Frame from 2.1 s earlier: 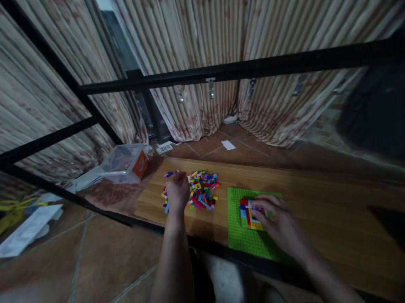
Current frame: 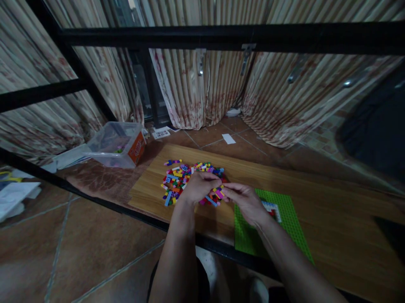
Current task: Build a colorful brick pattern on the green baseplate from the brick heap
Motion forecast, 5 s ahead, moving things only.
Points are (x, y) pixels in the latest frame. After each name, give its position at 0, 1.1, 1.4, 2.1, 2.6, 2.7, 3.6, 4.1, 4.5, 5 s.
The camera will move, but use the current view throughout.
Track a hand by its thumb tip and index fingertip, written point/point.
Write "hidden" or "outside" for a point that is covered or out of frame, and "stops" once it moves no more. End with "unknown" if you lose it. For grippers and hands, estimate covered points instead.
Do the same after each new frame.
left hand: (223, 183)/(224, 184) (228, 174)/(226, 182) (230, 182)/(228, 180) (220, 184)/(219, 179) (222, 183)/(223, 180) (225, 185)/(226, 181) (217, 181)/(221, 180) (228, 181)/(230, 185) (222, 178)/(223, 183) (210, 182)/(212, 180)
right hand: (222, 189)/(219, 187) (227, 187)/(226, 179) (226, 186)/(224, 179) (229, 186)/(225, 182) (226, 182)/(223, 180) (225, 184)/(223, 181) (224, 185)/(222, 181) (228, 184)/(227, 181) (227, 184)/(225, 181) (224, 189)/(218, 183)

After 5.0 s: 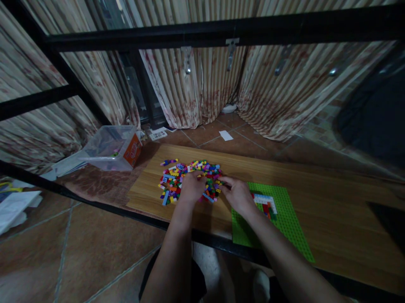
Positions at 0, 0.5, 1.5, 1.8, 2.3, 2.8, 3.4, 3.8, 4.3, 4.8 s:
yellow brick: hidden hidden hidden hidden (203, 180) (211, 182) (210, 180) (209, 179) (225, 178) (259, 191)
left hand: (206, 179)/(208, 177) (209, 171)/(209, 176) (220, 176)/(218, 175) (221, 174)/(217, 176) (202, 168)/(207, 169) (210, 162)/(219, 172) (218, 175)/(214, 177) (213, 171)/(209, 173) (229, 178)/(224, 173) (262, 192)/(257, 186)
right hand: (221, 186)/(215, 180) (224, 182)/(218, 178) (217, 183)/(213, 175) (218, 182)/(216, 181) (219, 185)/(214, 177) (212, 186)/(206, 181) (214, 181)/(211, 181) (215, 183)/(211, 183) (228, 185)/(226, 173) (260, 201)/(255, 187)

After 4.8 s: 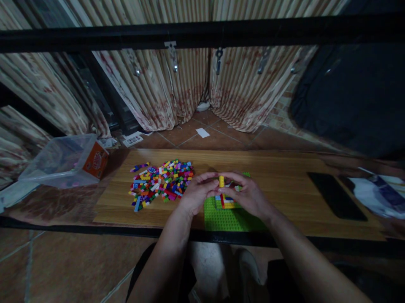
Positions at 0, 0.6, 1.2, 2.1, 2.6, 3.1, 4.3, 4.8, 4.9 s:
yellow brick: (221, 181) (237, 192) hidden hidden hidden (232, 194) stops
left hand: (221, 181)/(219, 176) (229, 192)/(233, 195) (234, 195)/(239, 199) (236, 194)/(238, 203) (236, 194)/(238, 201) (193, 172)/(194, 173) (189, 176)/(190, 172) stops
right hand: (220, 189)/(217, 177) (236, 199)/(231, 187) (242, 190)/(238, 181) (237, 191)/(237, 188) (237, 191)/(237, 188) (243, 181)/(241, 181) (231, 187)/(228, 186) stops

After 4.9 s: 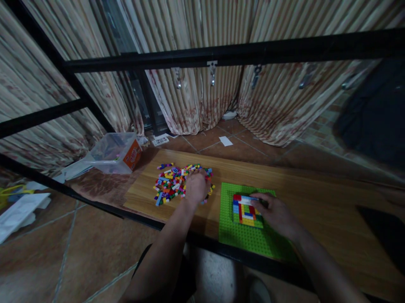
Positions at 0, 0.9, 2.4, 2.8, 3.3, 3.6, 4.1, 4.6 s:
small orange brick: hidden (242, 192) (254, 189) (263, 186) (262, 186) (255, 190) (266, 192) (253, 203)
left hand: (207, 180)/(207, 177) (243, 188)/(243, 196) (214, 184)/(217, 181) (196, 183)/(201, 179) (195, 176)/(198, 173) (220, 182)/(224, 180) (235, 190)/(238, 188) (233, 193)/(238, 192)
right hand: (252, 199)/(249, 197) (241, 196)/(238, 193) (256, 187)/(251, 183) (265, 183)/(259, 182) (258, 190)/(258, 186) (253, 195)/(250, 189) (263, 197)/(261, 191) (251, 205)/(249, 199)

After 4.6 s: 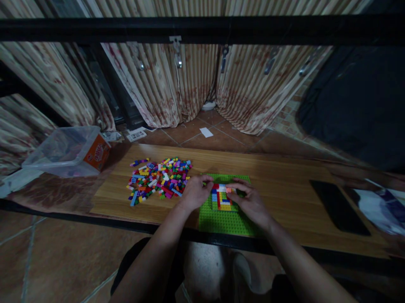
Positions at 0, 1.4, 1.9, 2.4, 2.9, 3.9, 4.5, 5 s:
small orange brick: (229, 191) (228, 190) (232, 188) (234, 184) (237, 180) (235, 185) (233, 192) hidden
small magenta brick: hidden hidden hidden (172, 179) (206, 178) hidden (218, 183) (227, 190)
left hand: (211, 184)/(215, 181) (216, 187)/(220, 190) (167, 172)/(172, 170) (173, 184)/(177, 183) (205, 178)/(208, 180) (228, 189)/(228, 186) (228, 191)/(227, 184) (223, 190)/(225, 183)
right hand: (228, 193)/(226, 187) (229, 193)/(225, 192) (233, 189)/(230, 188) (228, 191)/(225, 190) (237, 181)/(234, 181) (237, 186)/(233, 186) (233, 192)/(230, 191) (228, 192)/(227, 189)

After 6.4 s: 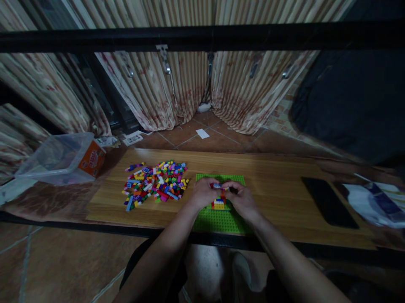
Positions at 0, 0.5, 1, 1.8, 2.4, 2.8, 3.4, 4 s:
left hand: (221, 191)/(222, 186) (189, 168)/(192, 167) (163, 175)/(169, 174) (172, 175)/(177, 178) (175, 175)/(179, 176) (145, 173)/(148, 169) (145, 173)/(149, 170) (184, 168)/(187, 165)
right hand: (225, 192)/(222, 187) (232, 178)/(231, 176) (230, 178)/(228, 176) (228, 180)/(226, 180) (225, 182)/(224, 180) (216, 197)/(213, 187) (218, 193)/(212, 186) (216, 188)/(208, 183)

